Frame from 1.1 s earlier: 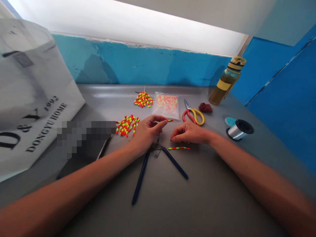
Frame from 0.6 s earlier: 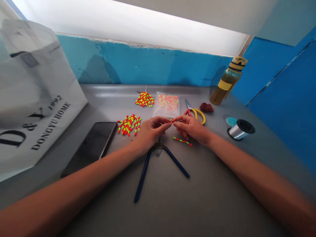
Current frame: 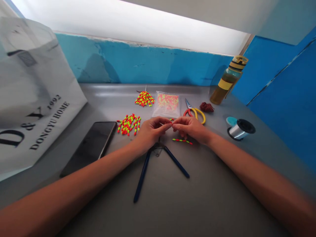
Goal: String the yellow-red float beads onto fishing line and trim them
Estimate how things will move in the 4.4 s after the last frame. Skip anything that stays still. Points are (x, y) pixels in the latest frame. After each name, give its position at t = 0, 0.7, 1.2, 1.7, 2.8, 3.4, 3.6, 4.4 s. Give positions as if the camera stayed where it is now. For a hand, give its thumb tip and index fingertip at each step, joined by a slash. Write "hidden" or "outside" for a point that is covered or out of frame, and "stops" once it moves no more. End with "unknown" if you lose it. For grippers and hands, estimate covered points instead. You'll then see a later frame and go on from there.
fishing line strung with yellow-red beads: (183, 140) (186, 137) (184, 137) (185, 137) (183, 137) (180, 134) (181, 133) (183, 132)
left hand: (173, 125)/(171, 126) (172, 125)/(170, 126) (171, 122)/(167, 124) (167, 118)/(165, 119) (176, 131)/(175, 132) (172, 123)/(171, 124) (176, 128)/(174, 128) (175, 130)/(173, 130)
right hand: (173, 128)/(173, 128) (183, 113)/(186, 115) (177, 122)/(179, 123) (176, 125)/(179, 125) (178, 117)/(175, 116) (173, 128)/(176, 131) (174, 128)/(176, 130) (178, 127)/(178, 127)

